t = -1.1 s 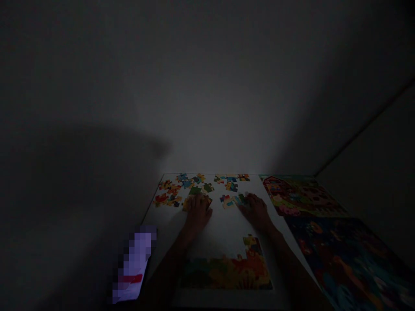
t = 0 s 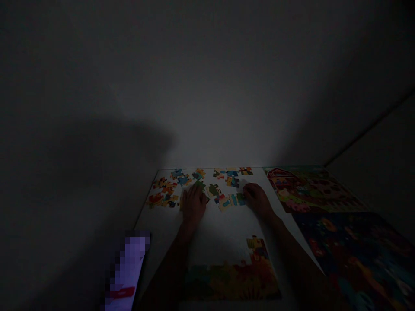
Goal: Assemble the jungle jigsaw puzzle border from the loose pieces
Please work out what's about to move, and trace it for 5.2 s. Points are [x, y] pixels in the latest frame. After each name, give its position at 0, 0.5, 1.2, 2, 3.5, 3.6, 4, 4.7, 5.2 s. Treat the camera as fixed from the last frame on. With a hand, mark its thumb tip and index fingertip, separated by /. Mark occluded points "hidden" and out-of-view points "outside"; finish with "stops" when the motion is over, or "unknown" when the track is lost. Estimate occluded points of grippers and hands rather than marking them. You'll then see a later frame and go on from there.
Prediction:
yellow puzzle piece with brown branches: hidden [208, 206] hidden hidden hidden [199, 207] [199, 207] [206, 203] [207, 206]
large green puzzle piece: [200, 187] [209, 188] [212, 189] [206, 185] stops
teal and dark green puzzle piece: [241, 199] [242, 199] [242, 199] [249, 195] [254, 189] [253, 189] [251, 191] [247, 193] [247, 193]
pink and blue puzzle piece: [222, 202] [222, 202] [228, 206] [215, 197] [217, 201] stops
left hand: [202, 195]/[203, 188] [206, 196]/[204, 186] [222, 207]/[225, 201] [209, 196]/[209, 193] [200, 199]/[206, 192] [186, 197]/[191, 188] [191, 196]/[194, 188] [205, 198]/[206, 195] [203, 212]/[208, 199]
right hand: [244, 191]/[242, 191] [245, 190]/[243, 190] [250, 189]/[247, 187] [254, 190]/[250, 188] [252, 192]/[251, 186] unknown

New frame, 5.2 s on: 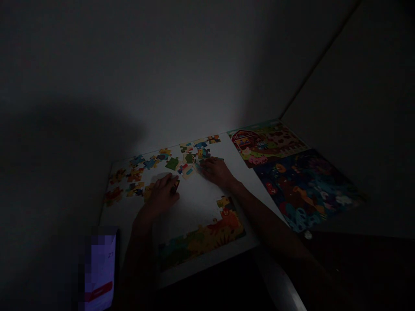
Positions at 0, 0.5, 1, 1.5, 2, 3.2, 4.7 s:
yellow puzzle piece with brown branches: [174, 186] [176, 189] [179, 193] [179, 193] [179, 193] [179, 191] [184, 198]
left hand: [174, 192]/[177, 179] [184, 189]/[181, 179] [181, 234]/[178, 217] [185, 244]/[179, 226] [184, 252]/[182, 233] [182, 254]/[185, 242] [182, 255]/[185, 243]
right hand: [202, 170]/[200, 165] [204, 169]/[200, 163] [216, 179]/[212, 177] [211, 195]/[212, 188] [210, 197]/[210, 190] [185, 191]/[189, 173] [188, 202]/[185, 182]

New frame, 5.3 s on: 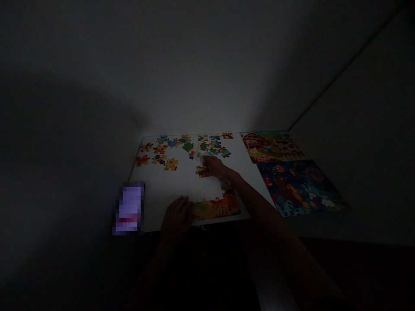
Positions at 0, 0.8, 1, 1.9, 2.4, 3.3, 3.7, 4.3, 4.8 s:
yellow puzzle piece with brown branches: [203, 171] [219, 169] [224, 168] [226, 175] stops

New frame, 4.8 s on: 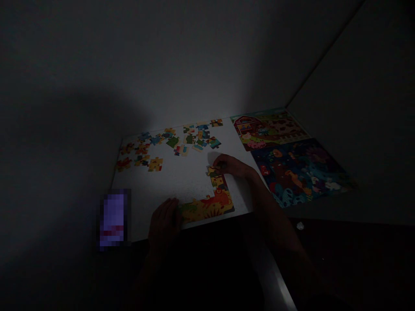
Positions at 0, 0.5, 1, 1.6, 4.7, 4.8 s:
left hand: [176, 212]/[179, 199] [176, 212]/[178, 199] [176, 211]/[178, 200] [177, 214]/[180, 205] [173, 208]/[177, 195] [175, 197]/[178, 186]
right hand: [216, 172]/[214, 168] [216, 172]/[214, 169] [215, 172]/[215, 169] [216, 180]/[216, 171] [210, 134]/[207, 133] [211, 134]/[207, 133]

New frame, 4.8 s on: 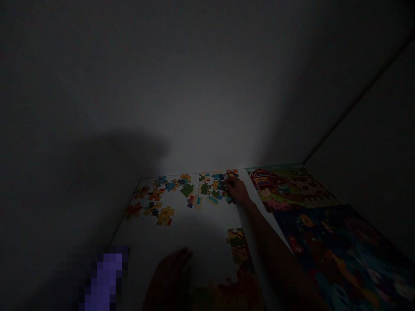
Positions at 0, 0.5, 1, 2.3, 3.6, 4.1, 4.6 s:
left hand: [184, 271]/[190, 253] [206, 199]/[207, 191] [202, 200]/[203, 195] [202, 201]/[201, 188] [190, 197]/[188, 188] [188, 195]/[185, 182] [190, 191]/[189, 188]

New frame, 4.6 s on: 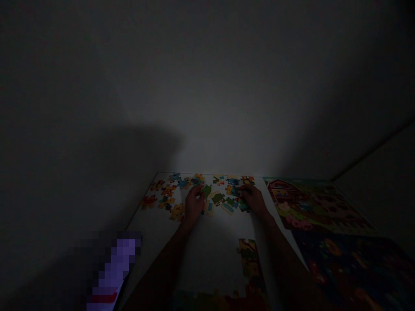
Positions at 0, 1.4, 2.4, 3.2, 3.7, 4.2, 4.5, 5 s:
large green puzzle piece: [206, 191] [248, 214] [247, 230] [247, 233] stops
left hand: [204, 191]/[203, 188] [220, 203]/[224, 202] stops
right hand: [243, 192]/[239, 190] [252, 208]/[249, 203] [248, 222]/[241, 217] [247, 225]/[241, 219] [246, 223]/[242, 219] [245, 224]/[242, 220] [243, 224]/[241, 222] [243, 224]/[242, 224]

